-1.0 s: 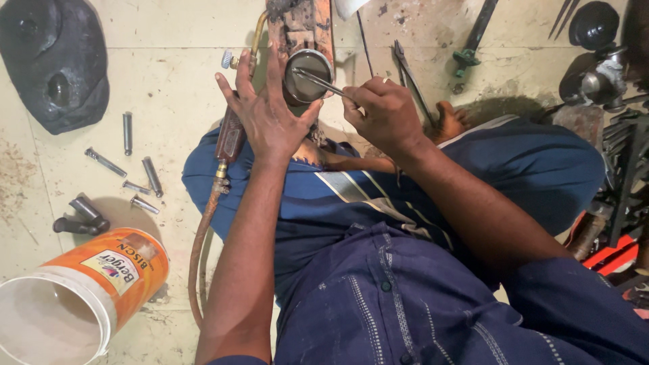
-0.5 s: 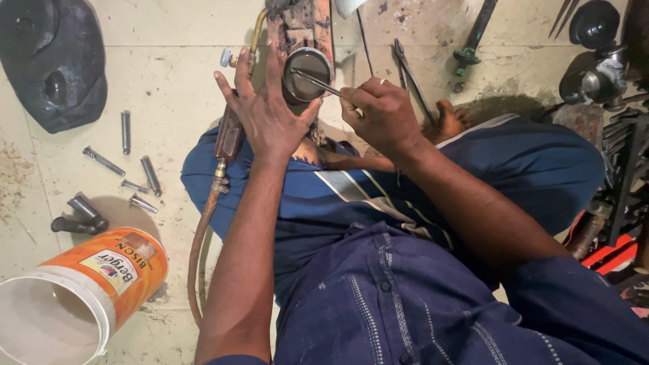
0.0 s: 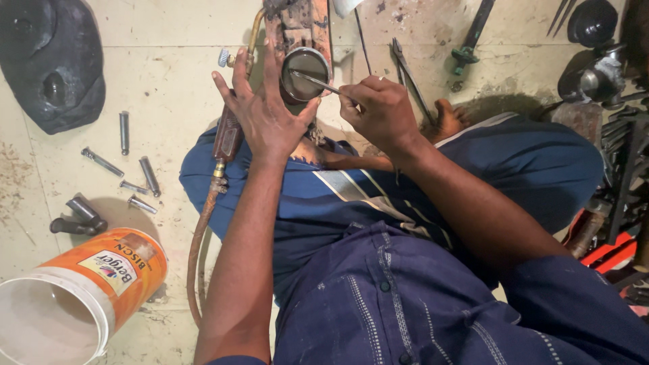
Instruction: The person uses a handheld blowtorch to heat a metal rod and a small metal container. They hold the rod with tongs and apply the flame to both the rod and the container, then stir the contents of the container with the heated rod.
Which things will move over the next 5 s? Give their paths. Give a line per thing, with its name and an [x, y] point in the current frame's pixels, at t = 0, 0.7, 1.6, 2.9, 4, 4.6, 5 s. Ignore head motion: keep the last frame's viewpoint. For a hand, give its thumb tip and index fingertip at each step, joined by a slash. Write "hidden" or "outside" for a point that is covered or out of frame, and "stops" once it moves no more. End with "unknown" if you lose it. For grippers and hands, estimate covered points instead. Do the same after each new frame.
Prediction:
long steel tweezer tongs: [328, 87] [410, 17] [403, 14] [362, 74] [372, 93] [349, 120] [347, 108]
left hand: [320, 98]/[266, 42] [320, 99]/[267, 42] [317, 96]/[268, 40] [312, 108]/[277, 36] [313, 118]/[280, 36] [317, 114]/[282, 36] [317, 116]/[286, 44]
right hand: [344, 101]/[342, 93] [421, 31]/[425, 24] [414, 24]/[416, 16] [375, 84]/[380, 74] [383, 105]/[389, 93] [359, 131]/[358, 124] [360, 122]/[360, 118]

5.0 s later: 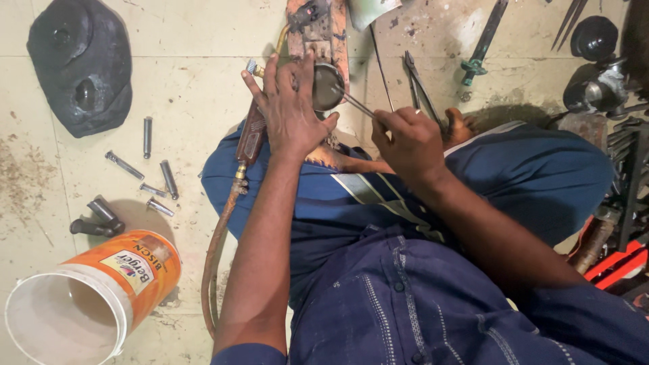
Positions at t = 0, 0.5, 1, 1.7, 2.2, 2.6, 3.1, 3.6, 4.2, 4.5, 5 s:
small round metal cup: [326, 87] [326, 87] [327, 87] [329, 87] [328, 84] [329, 86] [337, 102] [333, 95] [324, 72] [319, 70] [319, 70]
long steel tweezer tongs: [364, 109] [369, 92] [374, 95] [389, 96] [385, 99] [388, 91] [408, 81] [409, 81] [438, 68] [450, 49] [419, 59]
brown-handled brass blowtorch with hose: [255, 122] [255, 122] [255, 122] [255, 122] [255, 122] [255, 122] [255, 122] [255, 122] [255, 122] [255, 122] [252, 95]
left hand: [333, 119]/[308, 50] [333, 116]/[298, 51] [331, 115]/[310, 60] [332, 120]/[315, 53] [339, 115]/[309, 59] [349, 109]/[309, 61] [349, 125]/[321, 76] [335, 126]/[324, 69] [340, 97]/[300, 43] [331, 96]/[282, 48] [253, 113]/[238, 110]
right hand: [376, 123]/[376, 119] [383, 106]/[383, 99] [383, 108]/[384, 101] [397, 108]/[402, 98] [393, 113]/[397, 106] [400, 107]/[406, 97] [423, 97]/[427, 87] [422, 101]/[429, 88] [448, 85]/[454, 78] [459, 60]/[462, 56] [423, 87]/[431, 80]

